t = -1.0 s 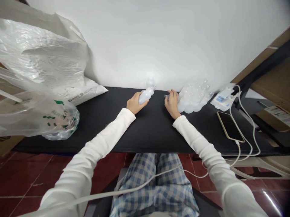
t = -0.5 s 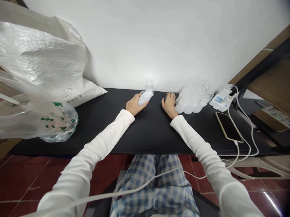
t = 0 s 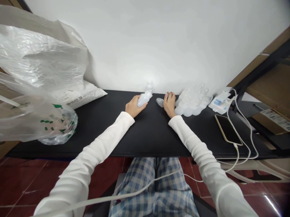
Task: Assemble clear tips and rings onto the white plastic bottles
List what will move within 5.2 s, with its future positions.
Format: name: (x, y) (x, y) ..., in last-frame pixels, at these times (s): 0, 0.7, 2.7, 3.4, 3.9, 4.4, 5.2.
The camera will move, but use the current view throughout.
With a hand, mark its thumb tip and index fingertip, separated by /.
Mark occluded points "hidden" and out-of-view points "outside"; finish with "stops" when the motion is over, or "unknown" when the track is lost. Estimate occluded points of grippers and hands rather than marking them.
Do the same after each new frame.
white plastic bottle: (144, 99) (138, 96) (147, 101) (144, 102) (146, 103) (147, 107) (151, 109)
clear plastic cap: (161, 102) (158, 98) hidden (165, 98) (159, 105) (160, 106) (160, 107)
clear plastic cap: (159, 101) (151, 104) stops
left hand: (145, 104)/(141, 98) (142, 99)/(137, 96) (148, 106)/(145, 100) (144, 105)/(143, 97) (144, 106)/(146, 99) (149, 111)/(149, 100) (153, 113)/(152, 103)

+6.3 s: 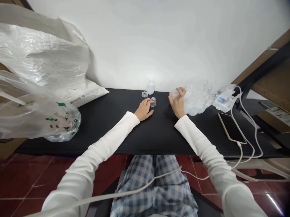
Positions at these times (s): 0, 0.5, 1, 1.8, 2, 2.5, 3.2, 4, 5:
white plastic bottle: (176, 95) (179, 96) (182, 97) stops
clear plastic cap: (153, 102) (153, 102) (153, 102) (153, 102) (155, 102) (166, 98) (170, 99) stops
clear plastic ring: (145, 95) (145, 95) (145, 95) (145, 95) (145, 95) (145, 95) (145, 94) (154, 102) (156, 105)
clear nozzle tip: (147, 101) (147, 102) (147, 102) (147, 102) (149, 101) (152, 101) (157, 103) stops
left hand: (152, 110)/(154, 102) (150, 108)/(148, 98) (149, 108)/(148, 99) (148, 105)/(147, 97) (149, 103)/(151, 100) (154, 102)/(154, 99) (150, 99)/(151, 93) (152, 99)/(151, 101) (157, 107)/(154, 102)
right hand: (171, 94)/(175, 89) (177, 93)/(178, 85) (164, 101)/(160, 98) (166, 101)/(164, 101) (160, 102)/(159, 97) (162, 100)/(165, 96) (159, 102)/(156, 102) (157, 105)/(155, 104) (155, 105)/(157, 103)

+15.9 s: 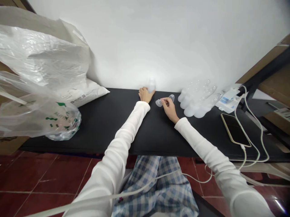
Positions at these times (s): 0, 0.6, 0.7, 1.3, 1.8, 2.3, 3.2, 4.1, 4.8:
clear plastic cap: (172, 98) (172, 98) (172, 98) (172, 98) (172, 98) (172, 98) (172, 98) (164, 98) (159, 108)
white plastic bottle: (151, 86) (149, 99) (145, 99) (146, 104) (143, 104) (147, 103) (148, 105) (138, 98) (147, 107)
clear plastic ring: (159, 102) (162, 99) (161, 99) (157, 101) (155, 104) (157, 103) (158, 106) (147, 98) (155, 107)
clear nozzle tip: (162, 102) (165, 99) (164, 99) (160, 101) (158, 105) (160, 103) (161, 107) (152, 98) hidden
left hand: (154, 91)/(147, 89) (148, 106)/(144, 98) (145, 106)/(142, 99) (143, 96)/(143, 102) (140, 93)/(140, 105) (147, 105)/(146, 99) (148, 106)/(146, 100) (136, 94)/(135, 95) (147, 98)/(142, 102)
right hand: (161, 99)/(160, 101) (167, 97)/(165, 97) (166, 98)/(164, 97) (160, 102)/(159, 101) (159, 106)/(157, 109) (161, 101)/(159, 102) (155, 110)/(158, 107) (164, 99)/(166, 95) (154, 110)/(157, 106)

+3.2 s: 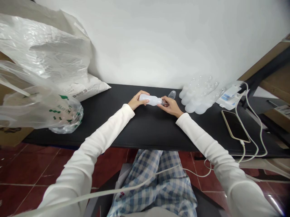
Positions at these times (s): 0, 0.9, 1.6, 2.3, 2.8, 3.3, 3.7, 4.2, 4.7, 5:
clear plastic cap: (172, 95) (165, 93) (160, 103) (163, 103) (166, 96) (181, 86) hidden hidden hidden hidden
white plastic bottle: (150, 100) (140, 93) (149, 102) (151, 101) (155, 98) (171, 95) (172, 95) (174, 94) stops
clear plastic ring: (159, 102) (149, 93) (156, 102) (159, 102) (164, 96) hidden hidden hidden hidden hidden
clear nozzle tip: (163, 103) (153, 93) hidden hidden hidden hidden hidden hidden hidden hidden
left hand: (150, 101)/(148, 96) (138, 89)/(136, 90) (148, 93)/(143, 98) (149, 92)/(146, 97) (155, 104)/(155, 98) (156, 109)/(157, 101) (155, 109)/(156, 105) (155, 108)/(156, 105) (149, 103)/(150, 99) (149, 103)/(149, 99)
right hand: (157, 105)/(159, 103) (165, 95)/(168, 91) (156, 105)/(159, 102) (157, 103)/(160, 100) (166, 89)/(165, 98) (172, 89)/(183, 78) (171, 86)/(175, 79) (170, 91)/(170, 83) (158, 103)/(156, 102) (158, 102)/(156, 101)

